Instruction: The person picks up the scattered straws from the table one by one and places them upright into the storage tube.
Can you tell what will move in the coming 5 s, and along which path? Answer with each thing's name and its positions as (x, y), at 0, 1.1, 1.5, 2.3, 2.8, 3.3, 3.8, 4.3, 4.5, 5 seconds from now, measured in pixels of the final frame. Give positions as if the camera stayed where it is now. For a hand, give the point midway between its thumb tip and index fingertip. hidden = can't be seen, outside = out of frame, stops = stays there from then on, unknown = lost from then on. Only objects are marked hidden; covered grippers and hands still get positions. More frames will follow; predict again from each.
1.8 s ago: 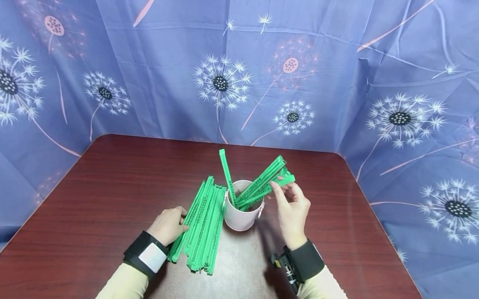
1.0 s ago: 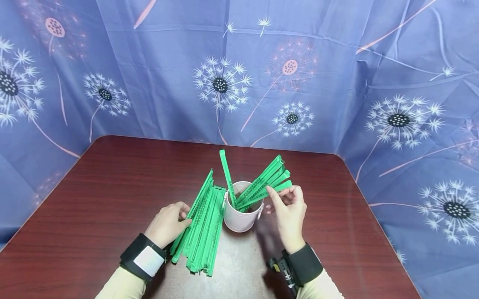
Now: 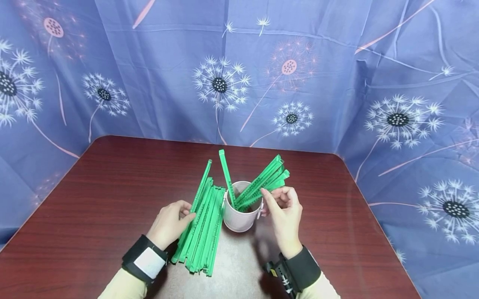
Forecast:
green wrapped straw: (260, 195) (269, 202) hidden hidden hidden hidden hidden hidden hidden hidden
green wrapped straw: (195, 203) (236, 203) (244, 202) (292, 195) (281, 197) (270, 199) (267, 198) (266, 196) (266, 196) hidden
green wrapped straw: hidden hidden hidden (191, 218) (191, 218) (192, 217) (193, 214) (199, 206) (201, 202) (236, 206)
left hand: (196, 213) (222, 213) (218, 210) (194, 229) (190, 234) (190, 232) (191, 227) (195, 221) (199, 218) (221, 220)
right hand: (270, 193) (251, 200) (267, 194) (315, 187) (301, 189) (285, 196) (277, 198) (273, 198) (268, 198) (256, 197)

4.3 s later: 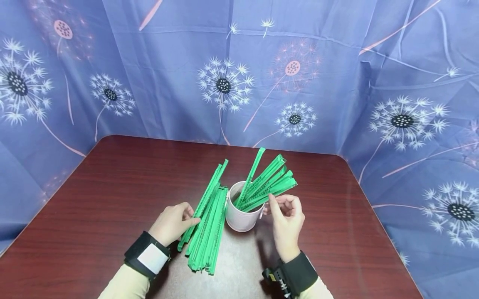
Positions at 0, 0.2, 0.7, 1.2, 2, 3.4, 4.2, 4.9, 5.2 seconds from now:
green wrapped straw: (202, 205) (204, 201) (239, 205) (247, 201) (284, 197) (269, 198) hidden hidden hidden
green wrapped straw: (207, 202) (214, 204) (214, 204) (214, 204) (212, 209) (215, 197) (247, 196) (251, 202) (255, 201)
left hand: (198, 220) (202, 217) (223, 219) (218, 214) (203, 224) (203, 221) (217, 216) (220, 220) (216, 219)
right hand: (276, 198) (270, 198) (258, 197) (276, 192) (305, 188) (281, 195) (271, 191) (271, 199) (280, 197)

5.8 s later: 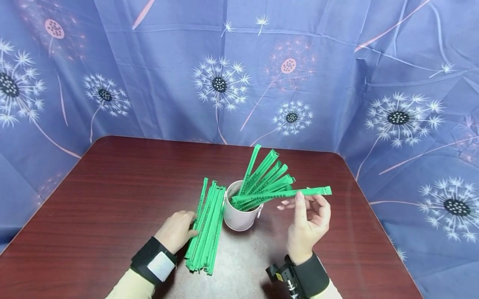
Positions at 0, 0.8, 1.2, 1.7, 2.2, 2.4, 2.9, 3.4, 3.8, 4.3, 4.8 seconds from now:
green wrapped straw: (281, 194) (268, 196) (265, 195) (266, 195) hidden hidden hidden hidden hidden hidden hidden
green wrapped straw: (198, 213) (199, 217) (200, 216) (206, 205) (217, 205) (225, 202) (229, 209) (240, 205) (255, 195) (280, 190) (266, 197)
left hand: (198, 227) (194, 225) (194, 226) (199, 225) (208, 218) (212, 218) (215, 220) (214, 226) (205, 225) (197, 222) (196, 223)
right hand: (305, 193) (280, 196) (276, 196) (278, 196) (267, 195) (256, 197) (246, 205) (258, 202) (277, 193) (302, 191) (283, 194)

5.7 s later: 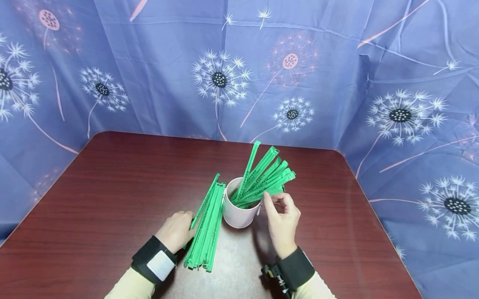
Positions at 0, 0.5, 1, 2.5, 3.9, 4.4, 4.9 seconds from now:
green wrapped straw: (202, 208) (210, 198) (222, 196) (250, 197) (268, 194) (262, 193) (262, 195)
green wrapped straw: hidden hidden hidden hidden (199, 224) (201, 220) (208, 213)
left hand: (198, 223) (201, 220) (214, 212) (208, 221) (199, 226) stops
right hand: (270, 196) (274, 195) (264, 193) (270, 192) (283, 189) (274, 192) (274, 193)

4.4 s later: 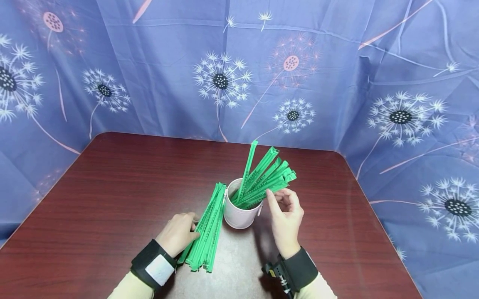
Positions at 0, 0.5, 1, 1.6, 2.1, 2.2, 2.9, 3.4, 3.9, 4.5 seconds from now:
green wrapped straw: (202, 220) (209, 213) (211, 201) (234, 197) (241, 204) (241, 205) (249, 203) (261, 193) (267, 189) (277, 186)
left hand: (201, 227) (203, 228) (209, 219) (221, 216) (225, 217) (225, 218) (222, 220) (209, 222) (205, 227) (204, 229)
right hand: (275, 192) (275, 193) (284, 195) (269, 191) (264, 196) (264, 197) (278, 193) (299, 190) (307, 187) (315, 187)

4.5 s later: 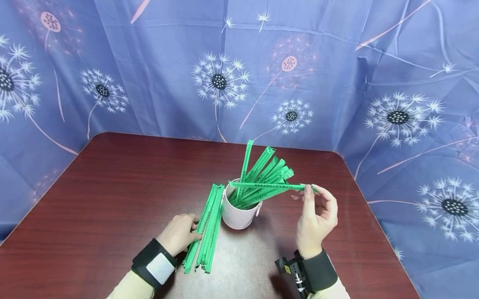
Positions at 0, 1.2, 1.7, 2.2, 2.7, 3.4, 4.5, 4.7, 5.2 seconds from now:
green wrapped straw: (275, 186) (272, 192) (262, 198) (258, 200) (260, 198) (261, 198) (262, 199) (262, 199) hidden
green wrapped straw: (199, 225) (199, 226) (199, 226) (200, 226) (200, 227) (200, 226) (203, 211) (206, 203) (218, 197)
left hand: (203, 229) (201, 232) (200, 236) (200, 237) (197, 236) (197, 236) (200, 225) (202, 221) (214, 215)
right hand: (312, 187) (309, 190) (290, 192) (280, 193) (279, 193) (283, 190) (290, 195) (287, 195) (271, 196)

